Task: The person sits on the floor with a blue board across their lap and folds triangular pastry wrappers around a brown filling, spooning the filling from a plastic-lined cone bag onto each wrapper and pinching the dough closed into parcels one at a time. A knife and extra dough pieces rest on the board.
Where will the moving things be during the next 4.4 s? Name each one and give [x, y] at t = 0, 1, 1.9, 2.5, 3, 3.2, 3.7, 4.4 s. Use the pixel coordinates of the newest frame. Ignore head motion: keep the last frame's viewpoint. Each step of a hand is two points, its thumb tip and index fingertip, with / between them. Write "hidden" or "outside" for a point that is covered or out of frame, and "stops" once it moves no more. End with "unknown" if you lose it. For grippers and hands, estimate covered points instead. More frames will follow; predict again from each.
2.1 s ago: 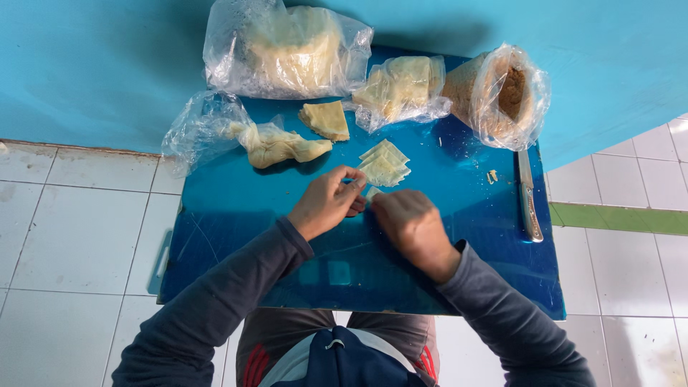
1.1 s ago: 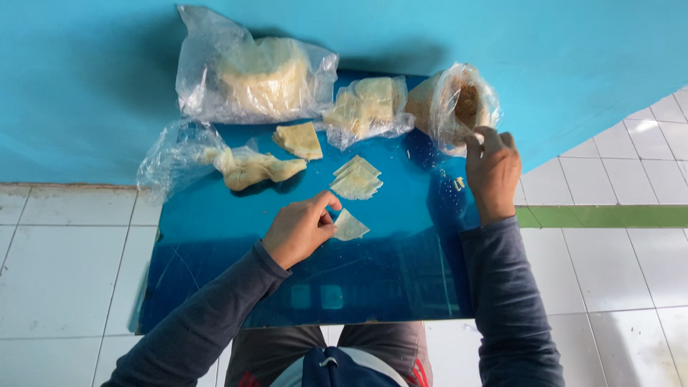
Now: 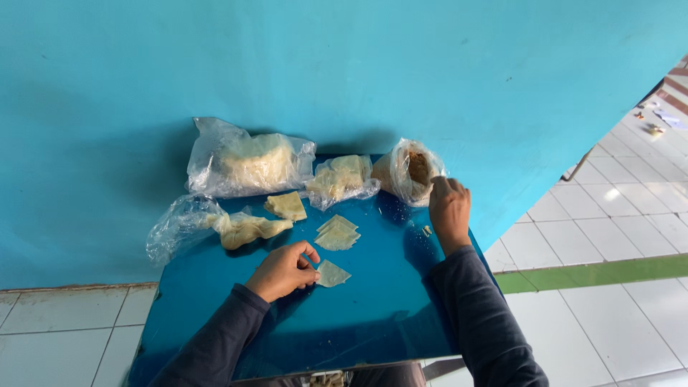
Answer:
clear plastic spoon: [429, 181] [432, 184] [359, 273] [354, 274] [354, 274] [354, 273] [356, 273] hidden
left hand: [326, 273]/[321, 260] [320, 276]/[314, 272] stops
right hand: [427, 171]/[425, 161] [433, 171]/[435, 168] [383, 271]/[378, 265] [378, 278]/[373, 272] [379, 279]/[374, 272] [380, 277]/[375, 270] [382, 276]/[378, 270] [439, 170]/[440, 155]

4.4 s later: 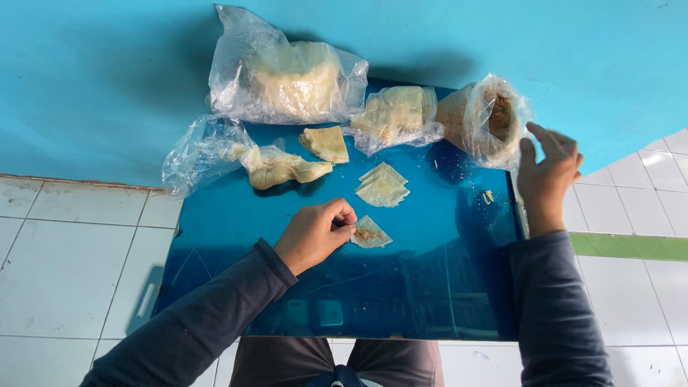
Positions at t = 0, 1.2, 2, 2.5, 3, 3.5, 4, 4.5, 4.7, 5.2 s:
left hand: [355, 229]/[349, 222] [352, 228]/[348, 222] [352, 226]/[351, 221] [352, 227]/[351, 221] [358, 231]/[355, 224] [361, 239]/[359, 229] [363, 242]/[361, 228] [364, 254]/[362, 241] [363, 249]/[362, 239] [365, 245]/[365, 235]
right hand: [521, 124]/[530, 104] [392, 248]/[372, 240] [384, 241]/[361, 226] [385, 237]/[372, 226] [390, 243]/[389, 235] [381, 242]/[377, 230] [375, 248]/[373, 234] [378, 255]/[369, 239] [378, 249]/[371, 233] [376, 243]/[373, 234]

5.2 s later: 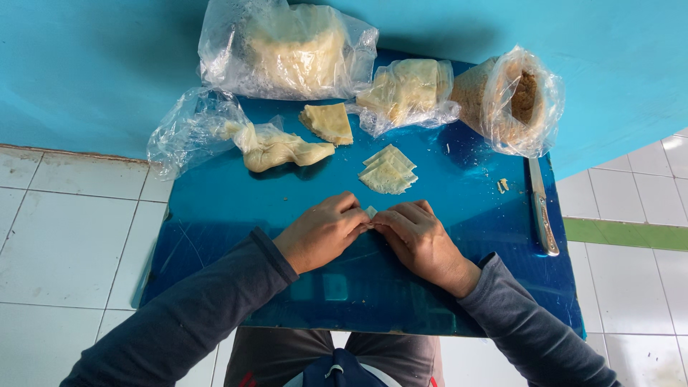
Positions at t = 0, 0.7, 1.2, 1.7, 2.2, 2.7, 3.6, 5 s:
left hand: [367, 232]/[368, 221] [369, 220]/[364, 211] [367, 234]/[361, 221] [367, 223]/[360, 217] [366, 216]/[357, 212] [366, 220]/[359, 212] [365, 209]/[363, 201] [367, 194]/[362, 184]
right hand: [378, 231]/[376, 221] [376, 230]/[374, 222] [372, 233]/[370, 224] [371, 232]/[375, 220] [372, 224]/[373, 211] [375, 220]/[375, 211] [377, 222]/[378, 194] [387, 377]/[370, 350]

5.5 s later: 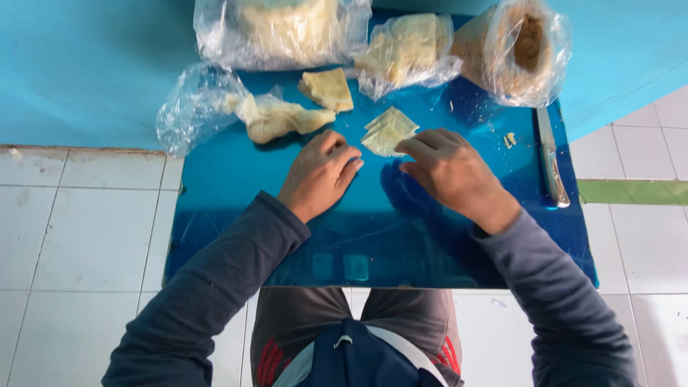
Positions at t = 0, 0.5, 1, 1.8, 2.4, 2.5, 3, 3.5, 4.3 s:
triangular pastry wrapper: [387, 139] [385, 129] [382, 136] [384, 132] [387, 133] [401, 125] [372, 176] [437, 110] [416, 149]
left hand: [361, 165]/[357, 157] [364, 174]/[362, 153] [371, 172]/[366, 130] [372, 175]/[366, 134] [374, 175]/[361, 137] [374, 174]/[361, 137] [356, 162]/[357, 153] [366, 174]/[365, 163] [359, 164]/[366, 164]
right hand: [403, 172]/[399, 149] [389, 135]/[390, 129] [381, 153]/[385, 141] [380, 137]/[382, 133] [394, 117]/[395, 117] [406, 105]/[403, 108] [382, 190]/[382, 183] [475, 97]/[473, 90] [407, 129]/[412, 121]

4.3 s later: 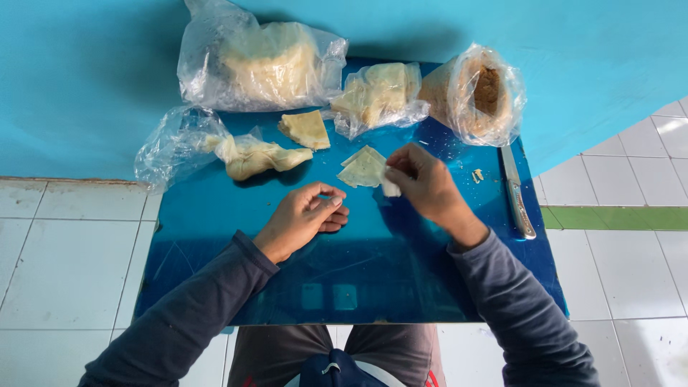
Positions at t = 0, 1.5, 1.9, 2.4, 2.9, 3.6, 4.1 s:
triangular pastry wrapper: [391, 184] [346, 227] [345, 230] [345, 230] [346, 231] [351, 237] [351, 237]
clear plastic spoon: hidden [498, 113] [491, 112] [504, 105] [478, 112] [369, 228] [368, 229]
left hand: [338, 199]/[345, 198] [328, 226]/[326, 211] [330, 229]/[326, 213] [329, 230]/[324, 215] [330, 229]/[324, 214] [331, 235]/[326, 219] [333, 235]/[328, 219]
right hand: [382, 165]/[387, 158] [506, 101]/[508, 97] [496, 100]/[493, 98] [525, 102]/[518, 97] [506, 123]/[500, 117] [395, 233]/[388, 224] [394, 238]/[386, 226]

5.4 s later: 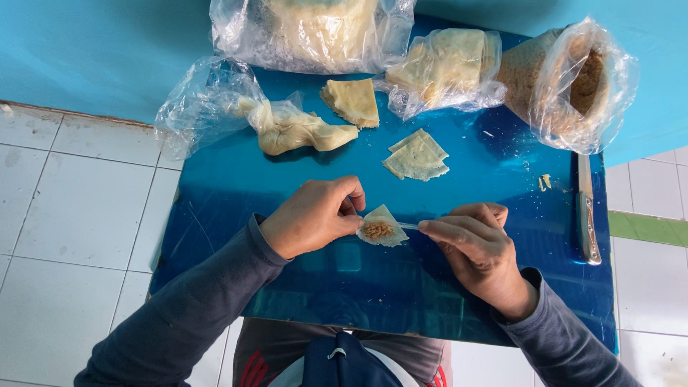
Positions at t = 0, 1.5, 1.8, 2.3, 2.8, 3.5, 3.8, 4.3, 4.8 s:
clear plastic spoon: [403, 226] [415, 230] [412, 231] [420, 224] [427, 220] [413, 215] [411, 219] [409, 222] [423, 210]
left hand: [360, 225]/[356, 208] [363, 223]/[359, 206] [363, 224]/[358, 208] [363, 224]/[359, 208] [365, 223]/[360, 210] [365, 219]/[361, 200] [363, 215]/[360, 191] [363, 212]/[358, 189] [361, 209]/[357, 191]
right hand: [429, 241]/[424, 228] [450, 228]/[440, 218] [445, 230]/[434, 220] [459, 219]/[451, 213] [455, 226]/[456, 218] [440, 226]/[439, 217] [438, 228]/[438, 220] [435, 229]/[433, 223] [462, 213]/[457, 207]

